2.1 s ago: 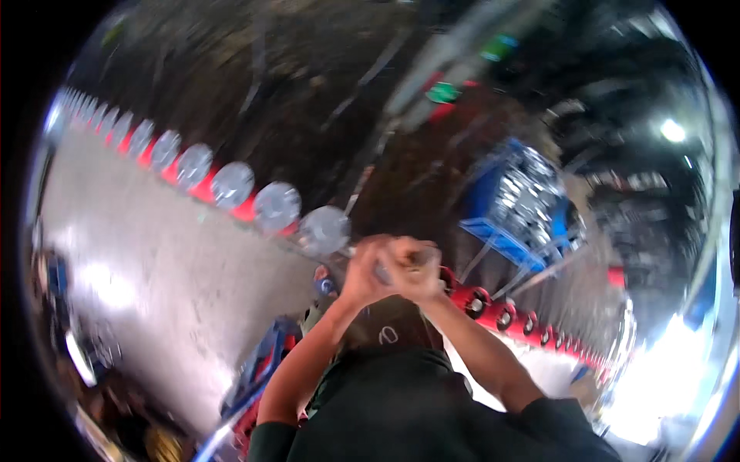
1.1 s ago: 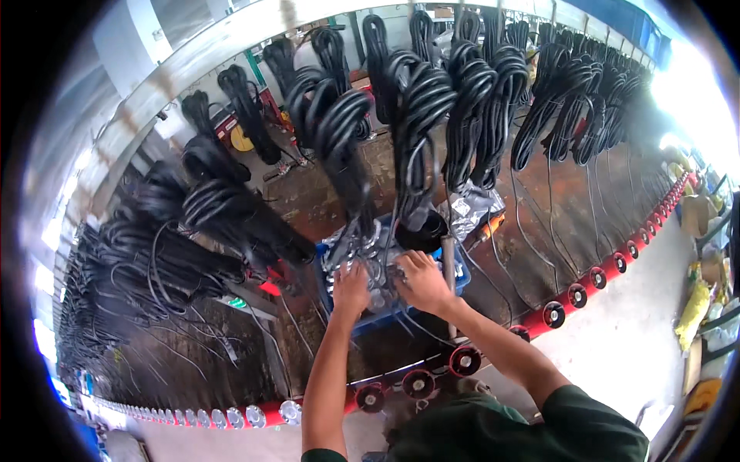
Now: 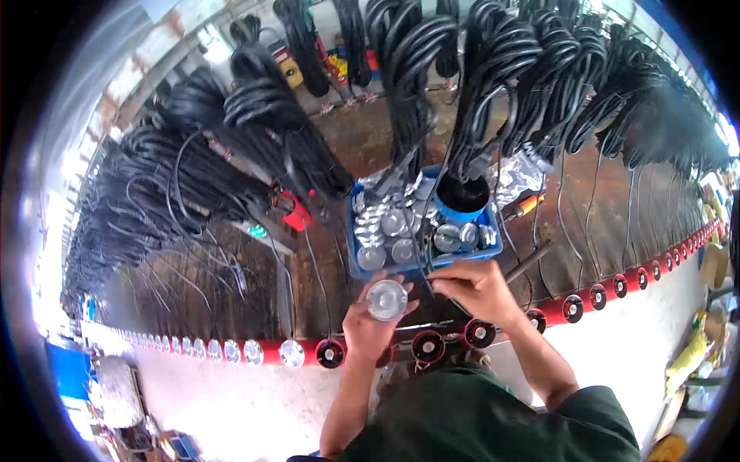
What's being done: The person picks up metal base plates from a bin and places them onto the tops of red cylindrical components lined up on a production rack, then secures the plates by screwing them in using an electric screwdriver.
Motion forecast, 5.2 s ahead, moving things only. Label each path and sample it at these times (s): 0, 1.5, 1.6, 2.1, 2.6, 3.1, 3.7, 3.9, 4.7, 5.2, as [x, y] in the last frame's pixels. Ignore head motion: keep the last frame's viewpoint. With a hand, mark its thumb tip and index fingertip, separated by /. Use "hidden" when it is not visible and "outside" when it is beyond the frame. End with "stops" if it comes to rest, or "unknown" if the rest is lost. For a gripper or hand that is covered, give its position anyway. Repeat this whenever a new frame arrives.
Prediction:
round silver metal base plate: [386, 300] [307, 381] [318, 389] [319, 398] [322, 394] [323, 391] stops
left hand: [367, 300]/[386, 272] [309, 395]/[295, 367] [312, 402]/[305, 376] [311, 406]/[310, 387] [314, 400]/[312, 382] [314, 397]/[313, 379] stops
right hand: [440, 284]/[436, 274] [359, 341]/[358, 334] [352, 348]/[349, 341] [342, 349]/[342, 345] [345, 357]/[337, 350] [346, 357]/[333, 345] stops

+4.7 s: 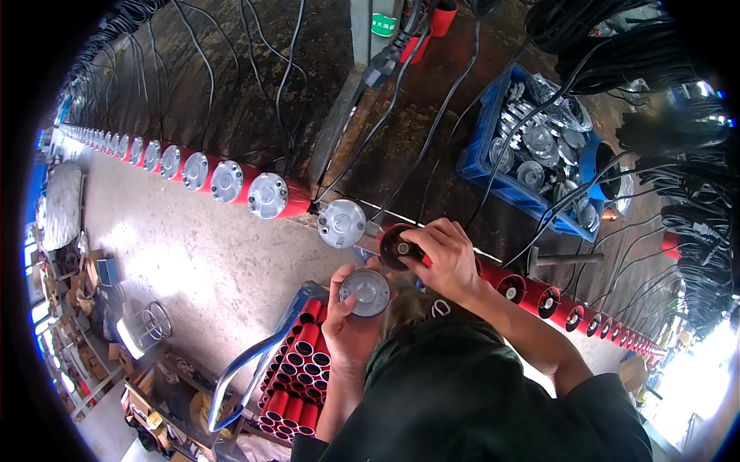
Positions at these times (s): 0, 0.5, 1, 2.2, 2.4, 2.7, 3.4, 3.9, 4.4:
round silver metal base plate: [364, 292] [363, 294] [361, 294] [360, 292] [360, 292] [361, 291] [361, 290] [394, 291] [405, 253]
left hand: [350, 299]/[350, 264] [350, 300]/[349, 266] [348, 299]/[349, 266] [347, 297]/[346, 265] [346, 296]/[345, 265] [348, 295]/[346, 264] [346, 294]/[347, 263] [368, 289]/[387, 273] [415, 280]/[378, 227]
right hand: [409, 258]/[406, 237] [410, 261]/[408, 234] [412, 252]/[414, 240] [409, 259]/[409, 240] [410, 260]/[410, 240] [408, 259]/[408, 240] [407, 263]/[409, 238] [422, 297]/[420, 280] [424, 254]/[425, 239]

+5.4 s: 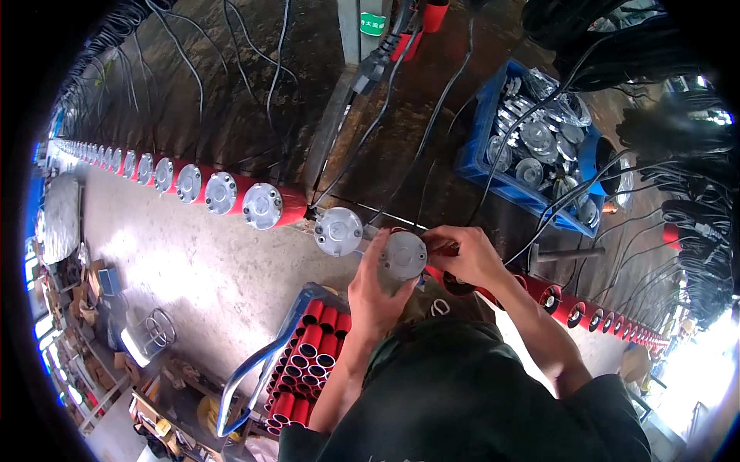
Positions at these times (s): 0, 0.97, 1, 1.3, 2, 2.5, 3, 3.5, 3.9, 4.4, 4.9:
hammer with a dark handle: [565, 255] [565, 255] [565, 255] [565, 255] [563, 254] [610, 276] [457, 268] [453, 268] [449, 267] [457, 264] [478, 258]
left hand: [414, 279]/[383, 233] [411, 279]/[392, 245] [410, 279]/[393, 245] [409, 279]/[399, 250] [402, 274]/[397, 249] [419, 264]/[379, 225] [425, 258]/[388, 222] [425, 260]/[391, 221] [426, 258]/[391, 220] [429, 257]/[391, 222] [434, 256]/[390, 222]
right hand: [432, 261]/[426, 238] [426, 262]/[424, 238] [426, 262]/[424, 239] [429, 261]/[424, 240] [549, 264]/[545, 246] [587, 269]/[595, 262] [468, 293]/[483, 286] [459, 286]/[473, 279] [458, 286]/[470, 275] [461, 290]/[469, 276] [465, 289]/[469, 270]

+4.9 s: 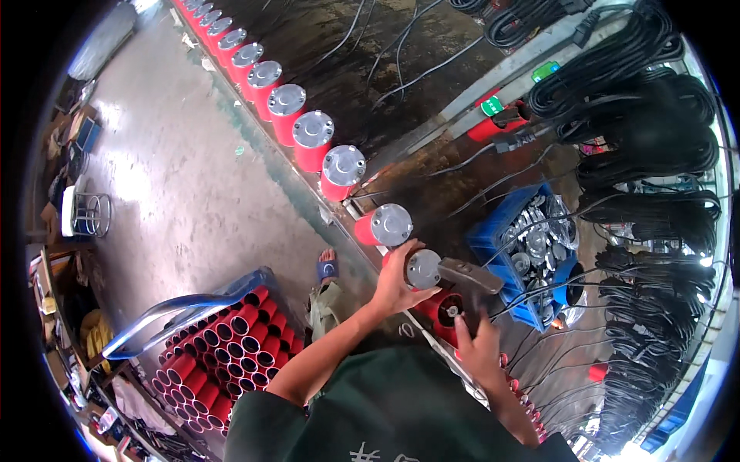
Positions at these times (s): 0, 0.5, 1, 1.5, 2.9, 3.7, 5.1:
round silver metal base plate: [423, 269] [428, 273] [416, 269] [406, 259] [423, 277] [431, 278] [432, 278]
hammer with a dark handle: [473, 300] [447, 308] [447, 307] [535, 367] hidden hidden hidden
green-handled screwdriver: hidden hidden hidden hidden [490, 313] [471, 289] [476, 308]
left hand: [435, 287]/[419, 243] [436, 294]/[423, 249] [424, 287]/[416, 245] [418, 269]/[408, 240] [428, 299]/[423, 246] [436, 299]/[435, 257] [438, 299]/[435, 257]
right hand: [455, 320]/[461, 308] [447, 324]/[456, 315] [437, 324]/[448, 317] [518, 355]/[522, 353] [502, 330]/[506, 303] [505, 294]/[486, 274] [479, 332]/[480, 324]

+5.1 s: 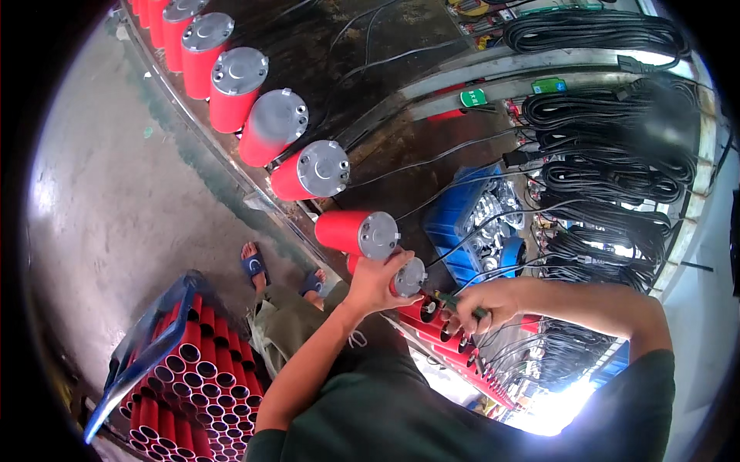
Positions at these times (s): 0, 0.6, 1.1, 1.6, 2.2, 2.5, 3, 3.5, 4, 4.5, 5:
green-handled screwdriver: [458, 304] [457, 278] [456, 282] [457, 291] [440, 291] [440, 280] [440, 293] [438, 272] [444, 280] [446, 290] [431, 297]
right hand: [466, 326]/[463, 317] [482, 287]/[469, 272] [479, 288]/[471, 279] [480, 304]/[467, 275] [468, 301]/[458, 288] [466, 273]/[459, 261] [453, 322]/[454, 313] [455, 321]/[448, 313] [458, 318]/[454, 313] [455, 320]/[453, 306] [426, 302]/[425, 308]

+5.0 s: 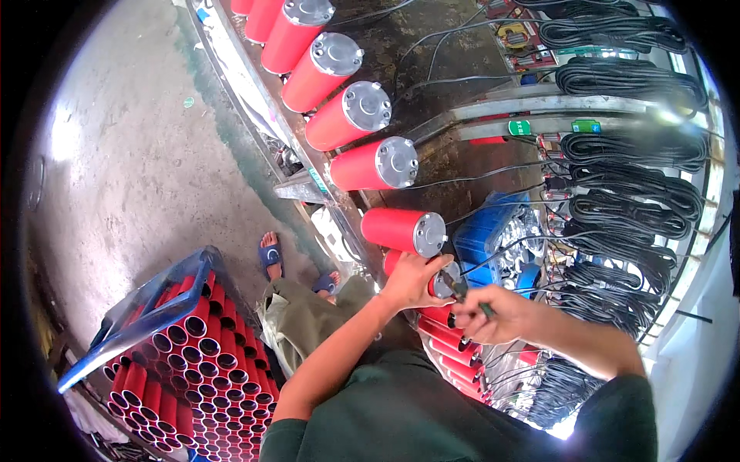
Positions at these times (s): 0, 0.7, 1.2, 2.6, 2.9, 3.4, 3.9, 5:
round silver metal base plate: hidden hidden hidden [511, 269] [525, 331] [518, 328] [533, 317] [490, 340]
green-handled screwdriver: [468, 298] [493, 349] [516, 297] hidden hidden hidden hidden hidden
left hand: [445, 299]/[449, 258] [426, 266]/[433, 252] [492, 255]/[494, 247] [515, 279]/[512, 260] [529, 321]/[526, 314] [515, 342]/[522, 311] [523, 339]/[536, 308] [493, 352]/[487, 316]
right hand: [463, 302]/[461, 309] [498, 331]/[490, 331] [514, 299]/[519, 295] [540, 319]/[538, 319] [534, 329]/[537, 324] [520, 326]/[526, 326] [525, 316]/[525, 309] [421, 249]/[423, 246]

